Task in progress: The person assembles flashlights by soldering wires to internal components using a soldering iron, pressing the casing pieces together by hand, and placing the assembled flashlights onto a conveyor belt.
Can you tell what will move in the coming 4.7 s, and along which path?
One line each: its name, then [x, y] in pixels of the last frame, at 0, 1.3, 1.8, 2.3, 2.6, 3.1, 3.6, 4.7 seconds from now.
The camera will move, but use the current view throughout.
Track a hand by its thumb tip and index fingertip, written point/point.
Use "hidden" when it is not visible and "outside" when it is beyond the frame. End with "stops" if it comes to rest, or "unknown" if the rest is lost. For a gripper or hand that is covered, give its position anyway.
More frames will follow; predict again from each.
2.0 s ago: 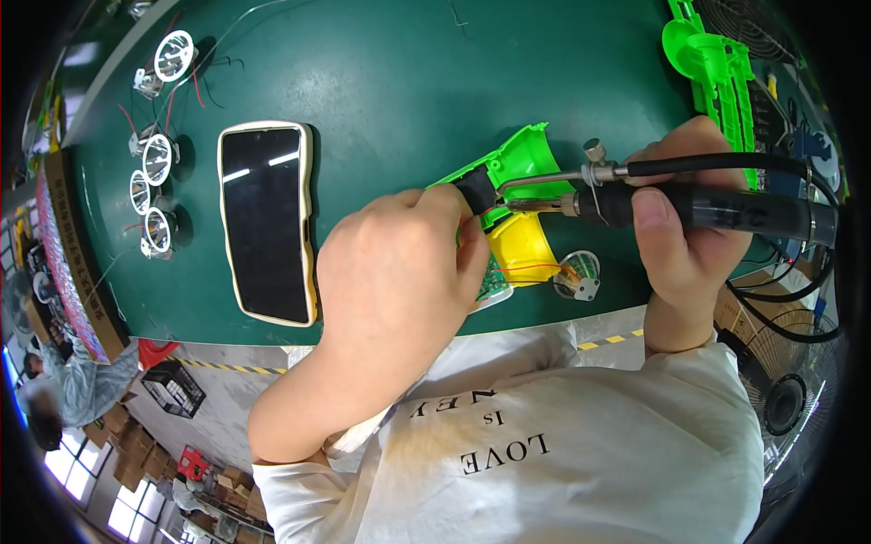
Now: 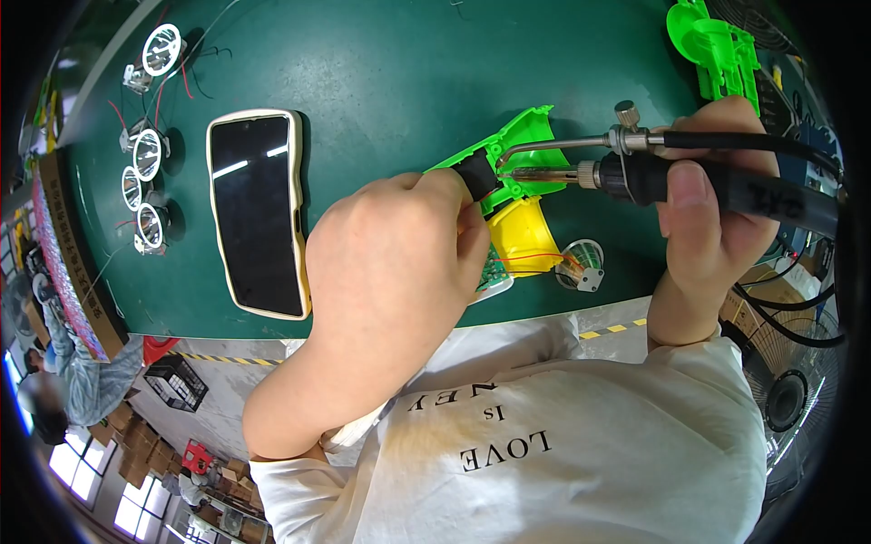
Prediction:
soldering iron with solder feed tube: [651, 178] [764, 109] [750, 101] [804, 143] [795, 132] [798, 128] [784, 134] [655, 46]
green flashlight casing half: [483, 170] [478, 198] [487, 273] [414, 109] hidden hidden hidden hidden
yellow flashlight body with circuit board: [497, 256] [497, 256] [463, 249] [419, 167] hidden hidden hidden hidden
left hand: [455, 215]/[447, 206] [412, 245]/[418, 189] [475, 307]/[460, 240] [478, 191]/[393, 136] unknown
right hand: [682, 174]/[674, 133] [814, 130]/[779, 94] [800, 120]/[766, 86] unknown

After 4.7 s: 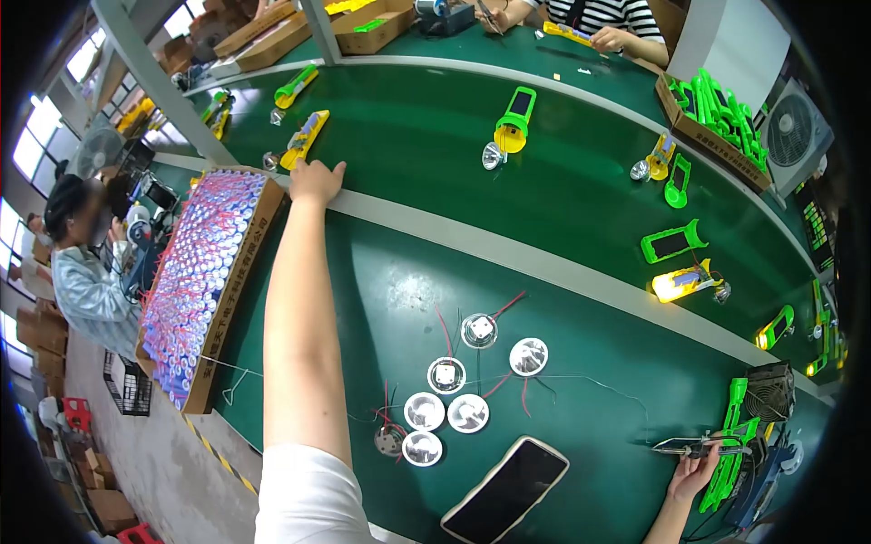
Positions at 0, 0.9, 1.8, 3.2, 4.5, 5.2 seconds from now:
soldering iron with solder feed tube: [697, 450] [690, 448] [743, 481] [725, 452] [729, 477] [658, 536]
yellow flashlight body with circuit board: [305, 139] [321, 137] [575, 472] [591, 506] [605, 531] [605, 531]
left hand: [342, 166]/[314, 169] [326, 164]/[317, 166] [487, 493]/[485, 490] outside [595, 535]/[599, 532] [590, 533]/[596, 530]
right hand: [718, 447]/[718, 426] [712, 447]/[708, 434] [753, 486]/[750, 475] [732, 453]/[722, 451] [742, 487]/[736, 478] [678, 541]/[673, 529]

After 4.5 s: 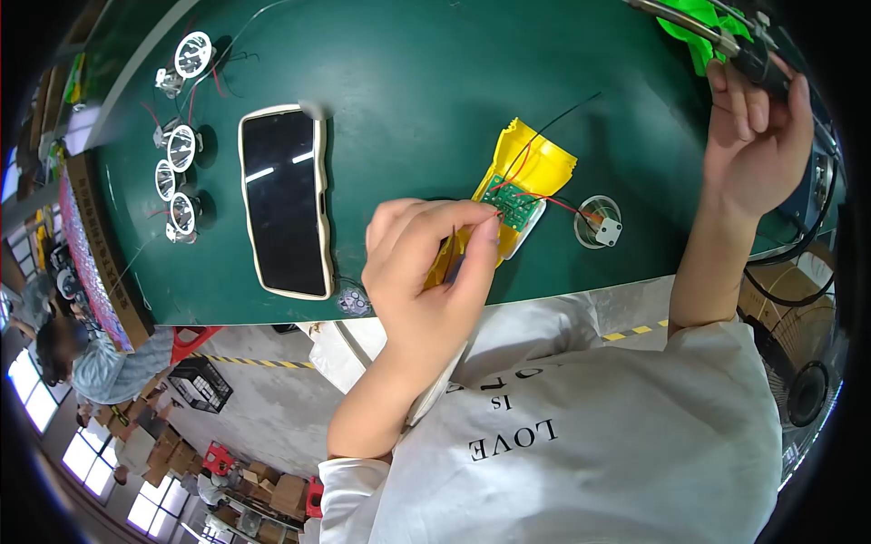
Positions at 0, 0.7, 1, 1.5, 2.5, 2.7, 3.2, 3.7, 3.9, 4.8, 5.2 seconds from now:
soldering iron with solder feed tube: [749, 57] [655, 210] [651, 211] [641, 214] [633, 217] [633, 216] [636, 214] [681, 202] [708, 208] [659, 224] [651, 221]
left hand: [487, 226]/[480, 216] [473, 224]/[469, 212] [476, 226]/[476, 211] [464, 218]/[474, 217] [461, 218]/[473, 216] [461, 218]/[473, 216] [462, 217]/[472, 213] [453, 302]/[410, 258] [450, 324]/[433, 306] [480, 255]/[484, 250] [480, 254]/[482, 252]
right hand: [795, 96]/[764, 53] [712, 223]/[687, 191] [711, 226]/[685, 192] [693, 232]/[671, 185] [690, 230]/[673, 196] [682, 239]/[671, 194] [694, 231]/[676, 194] [738, 202]/[712, 171] [767, 216]/[737, 189] [703, 229]/[697, 195] [688, 224]/[685, 193]

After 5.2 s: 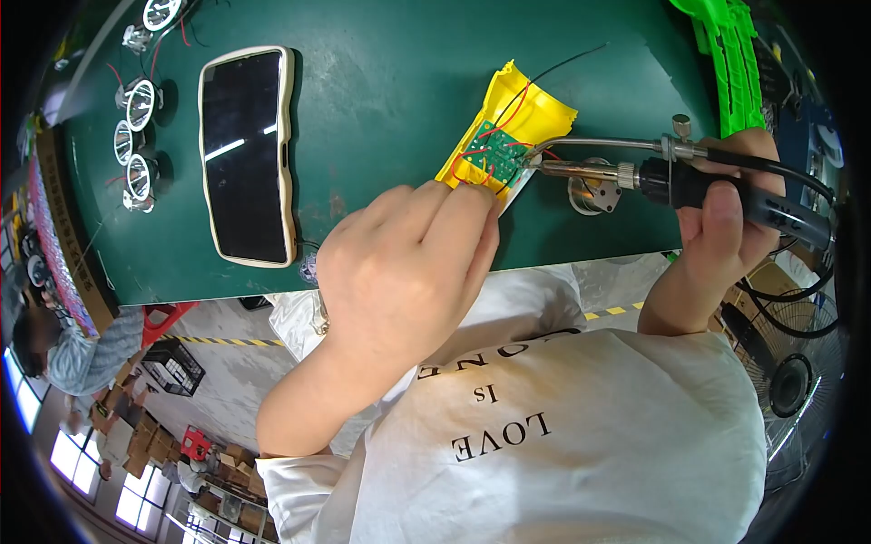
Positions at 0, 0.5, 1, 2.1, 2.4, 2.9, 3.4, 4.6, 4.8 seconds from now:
soldering iron with solder feed tube: [664, 181] [657, 191] [661, 196] [757, 114] [791, 146] [826, 270] [830, 215] [802, 111] [784, 96]
green flashlight casing half: [731, 71] [731, 71] [731, 71] [731, 71] [731, 71] [741, 58] outside [444, 78] [454, 85]
left hand: [463, 212]/[467, 208] [473, 211]/[461, 220] [467, 215]/[468, 211] [470, 231]/[440, 155] [511, 186]/[485, 68] [730, 102]/[730, 97] [342, 62]/[358, 33] [382, 125]/[343, 78] [402, 120]/[392, 82]
right hand: [706, 186]/[700, 155] [698, 210]/[702, 172] [698, 221]/[711, 174] [805, 132]/[783, 105] [827, 175]/[812, 142] [834, 304]/[838, 272] unknown

